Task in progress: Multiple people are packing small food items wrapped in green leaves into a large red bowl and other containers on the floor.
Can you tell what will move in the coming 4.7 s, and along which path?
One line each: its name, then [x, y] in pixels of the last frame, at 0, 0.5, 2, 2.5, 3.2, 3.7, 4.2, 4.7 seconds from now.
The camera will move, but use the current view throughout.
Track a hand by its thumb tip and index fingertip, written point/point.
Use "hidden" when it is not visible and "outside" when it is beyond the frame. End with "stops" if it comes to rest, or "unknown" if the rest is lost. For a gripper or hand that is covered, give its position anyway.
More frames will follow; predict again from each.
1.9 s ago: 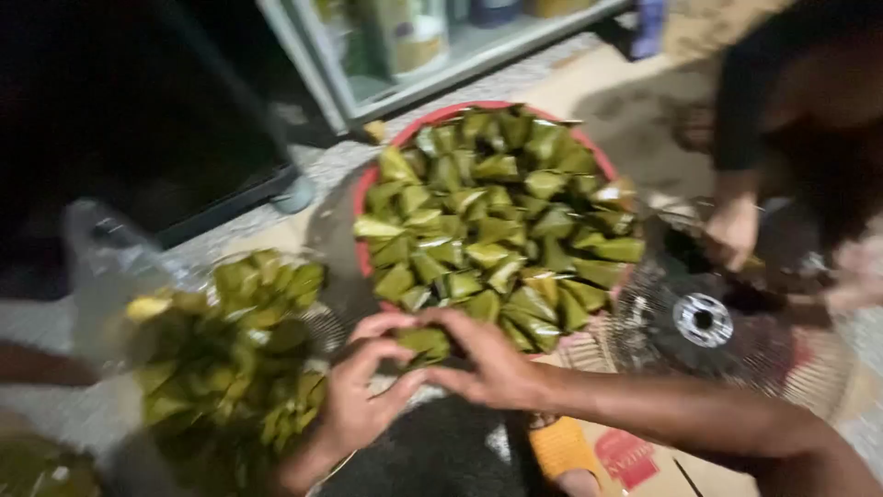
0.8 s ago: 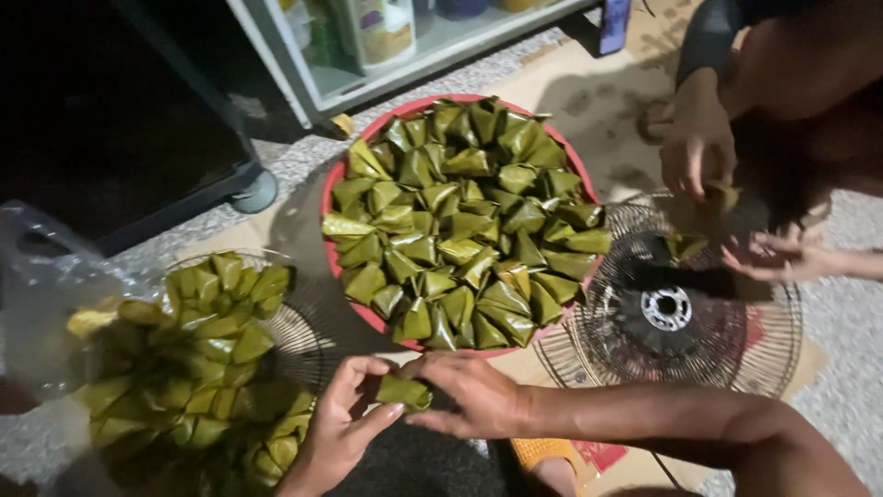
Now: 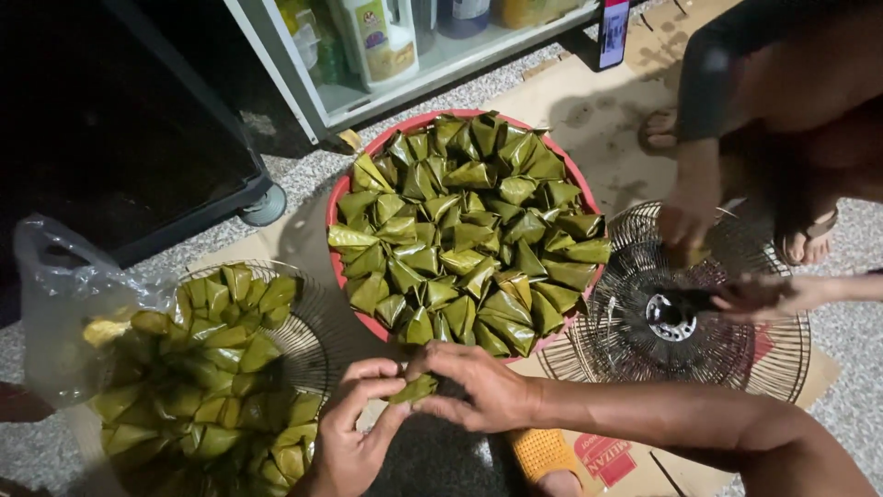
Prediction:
green leaf-wrapped parcel: [414, 388] [409, 406] hidden hidden hidden hidden hidden hidden
green leaf-wrapped parcel: [279, 293] [279, 293] [279, 293] [279, 293] [278, 296] [278, 305] [344, 376] [374, 374]
left hand: [405, 410]/[402, 388] [391, 395]/[405, 371] [279, 358]/[282, 343] [265, 374]/[265, 370] [302, 304]/[294, 279] [302, 306]/[298, 293] [366, 396]/[349, 352] [381, 404]/[371, 386]
right hand: [421, 410]/[413, 387] [435, 413]/[405, 385] [608, 161]/[601, 153] unknown

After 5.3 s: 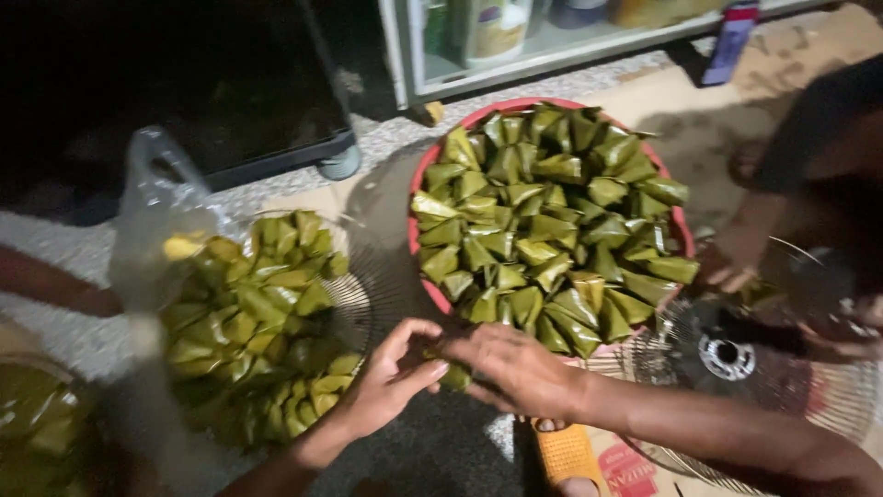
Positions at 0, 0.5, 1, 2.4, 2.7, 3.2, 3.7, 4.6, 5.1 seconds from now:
green leaf-wrapped parcel: [453, 370] [467, 379] [535, 243] [555, 129] [534, 127] hidden hidden hidden hidden
green leaf-wrapped parcel: [334, 265] [334, 265] [334, 265] [334, 265] [334, 265] [334, 265] [335, 274] [346, 283] [440, 348]
left hand: [439, 372]/[440, 340] [436, 372]/[444, 367] [423, 360]/[426, 352] [359, 344]/[362, 333] [353, 346]/[356, 333] [271, 335]/[276, 323] [338, 289]/[336, 270] [344, 292]/[342, 268] [415, 367]/[425, 312]
right hand: [470, 384]/[446, 345] [478, 392]/[456, 366] [546, 249]/[520, 243] [568, 146]/[547, 125] [542, 145]/[527, 137] [542, 166]/[534, 163] [535, 268]/[522, 253] [513, 376]/[500, 373] [457, 377]/[450, 326]

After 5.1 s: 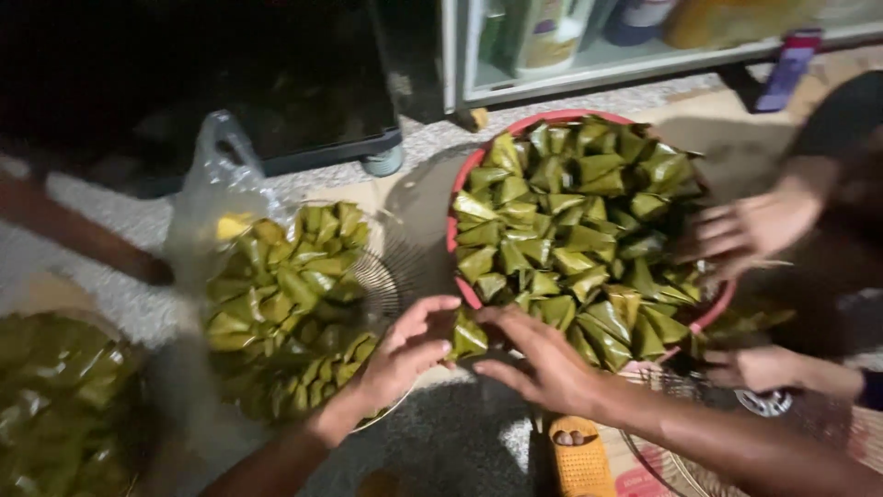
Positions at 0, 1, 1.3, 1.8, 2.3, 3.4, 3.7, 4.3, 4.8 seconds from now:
green leaf-wrapped parcel: [468, 335] [601, 119] [511, 193] [489, 261] [577, 118] hidden hidden hidden hidden
green leaf-wrapped parcel: [346, 286] [346, 286] [346, 286] [346, 286] [346, 286] [346, 286] [373, 293] hidden hidden
left hand: [441, 351]/[455, 300] [441, 350]/[444, 320] [481, 291]/[455, 224] [496, 275]/[478, 224] [458, 255]/[433, 209] [340, 307]/[340, 287] [357, 310]/[358, 285] [392, 313]/[398, 298] [397, 320]/[397, 306]
right hand: [481, 365]/[479, 316] [611, 110]/[608, 102] [526, 173]/[518, 180] [503, 293]/[491, 241] [573, 135]/[583, 113] [572, 135]/[568, 129] [551, 200]/[553, 194] [484, 347]/[497, 337] [505, 342]/[518, 332]

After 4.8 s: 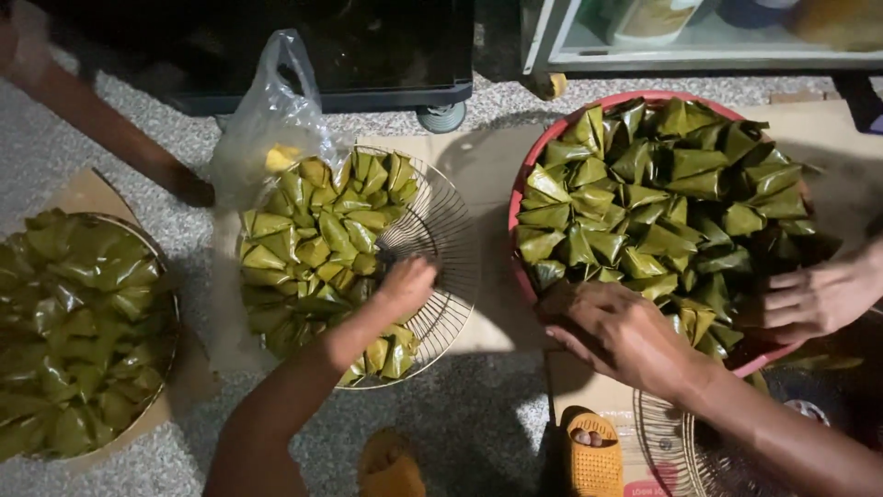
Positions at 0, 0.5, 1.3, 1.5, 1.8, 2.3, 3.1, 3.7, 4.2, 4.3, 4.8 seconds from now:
green leaf-wrapped parcel: hidden [508, 314] [659, 91] [639, 91] [637, 104] [636, 124] hidden hidden hidden hidden hidden
yellowish leaf-wrapped parcel: hidden hidden hidden hidden hidden hidden [372, 260] [388, 252] [511, 312] [515, 317] [538, 312]
left hand: [432, 284]/[433, 270] [508, 342]/[505, 291] [481, 286]/[505, 303] [476, 297]/[490, 307] [461, 301]/[473, 308] [420, 275]/[434, 283] [385, 274]/[384, 247] [376, 249]/[383, 238] [482, 324]/[497, 291] [511, 348]/[517, 296] [523, 325]/[523, 284]
right hand: [559, 333]/[574, 325] [524, 353]/[526, 292] [655, 118]/[669, 83] [640, 107]/[656, 73] [633, 121]/[653, 96] [623, 137]/[643, 132] [660, 230]/[678, 203] [568, 331]/[575, 319] [518, 343]/[522, 276] [522, 339]/[525, 281] [528, 340]/[542, 285]

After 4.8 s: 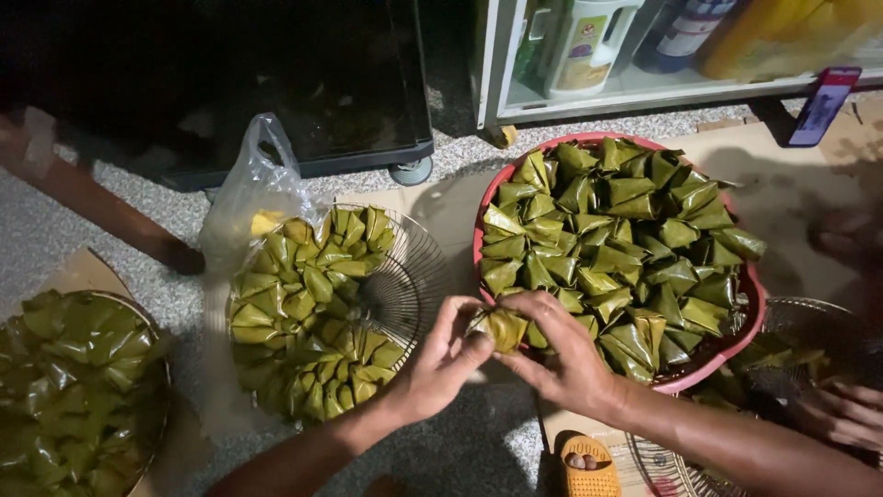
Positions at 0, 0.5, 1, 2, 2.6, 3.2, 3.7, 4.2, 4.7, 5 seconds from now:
yellowish leaf-wrapped parcel: [501, 329] [502, 333] [492, 344] [558, 164] [571, 165] hidden hidden hidden hidden hidden
green leaf-wrapped parcel: hidden hidden hidden hidden hidden hidden [342, 283] [489, 319] [516, 344] [519, 356]
left hand: [486, 340]/[486, 305] [497, 351]/[479, 344] [484, 349]/[484, 312] [454, 302]/[447, 285] [342, 285]/[345, 267] [336, 297]/[338, 275] [351, 308]/[360, 288] [477, 336]/[477, 304] [504, 367]/[499, 337] [508, 370]/[504, 360]
right hand: [497, 357]/[503, 303] [513, 351]/[506, 320] [514, 359]/[495, 338] [562, 180]/[549, 173] [562, 203]/[550, 187] [604, 267]/[593, 232] [595, 288]/[581, 263] [500, 363]/[499, 298] [522, 361]/[520, 326] [520, 370]/[519, 344]

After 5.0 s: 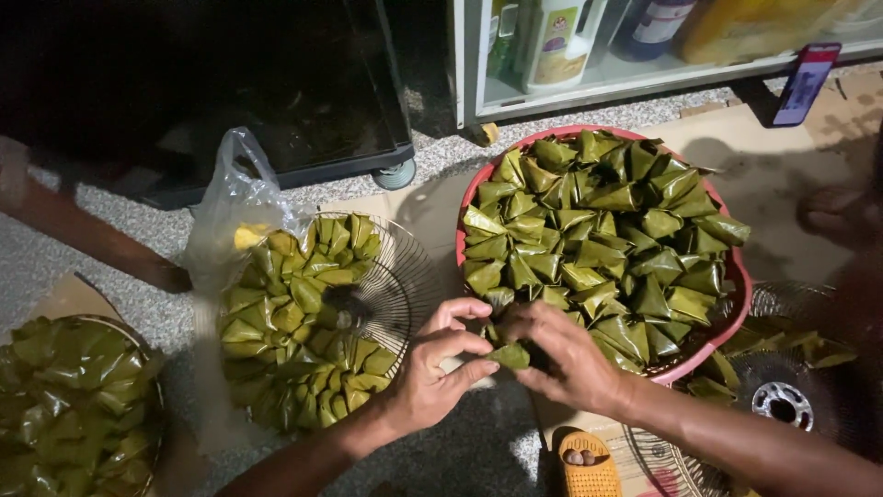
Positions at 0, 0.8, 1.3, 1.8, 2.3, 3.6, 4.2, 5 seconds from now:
green leaf-wrapped parcel: [506, 352] [498, 360] [505, 171] [495, 174] [486, 177] hidden hidden hidden
green leaf-wrapped parcel: hidden hidden hidden hidden [326, 276] [486, 364] [479, 383] [495, 268]
left hand: [495, 367]/[491, 358] [474, 353]/[481, 336] [441, 326]/[445, 315] [355, 304]/[354, 294] [339, 296]/[342, 279] [474, 375]/[462, 367] [460, 375]/[465, 356] [468, 336]/[465, 324]
right hand: [510, 367]/[507, 340] [513, 364]/[496, 342] [495, 183]/[499, 168] [499, 176]/[501, 170] [484, 170]/[492, 170] [497, 377]/[483, 345] [493, 383]/[471, 367] [510, 290]/[494, 279]

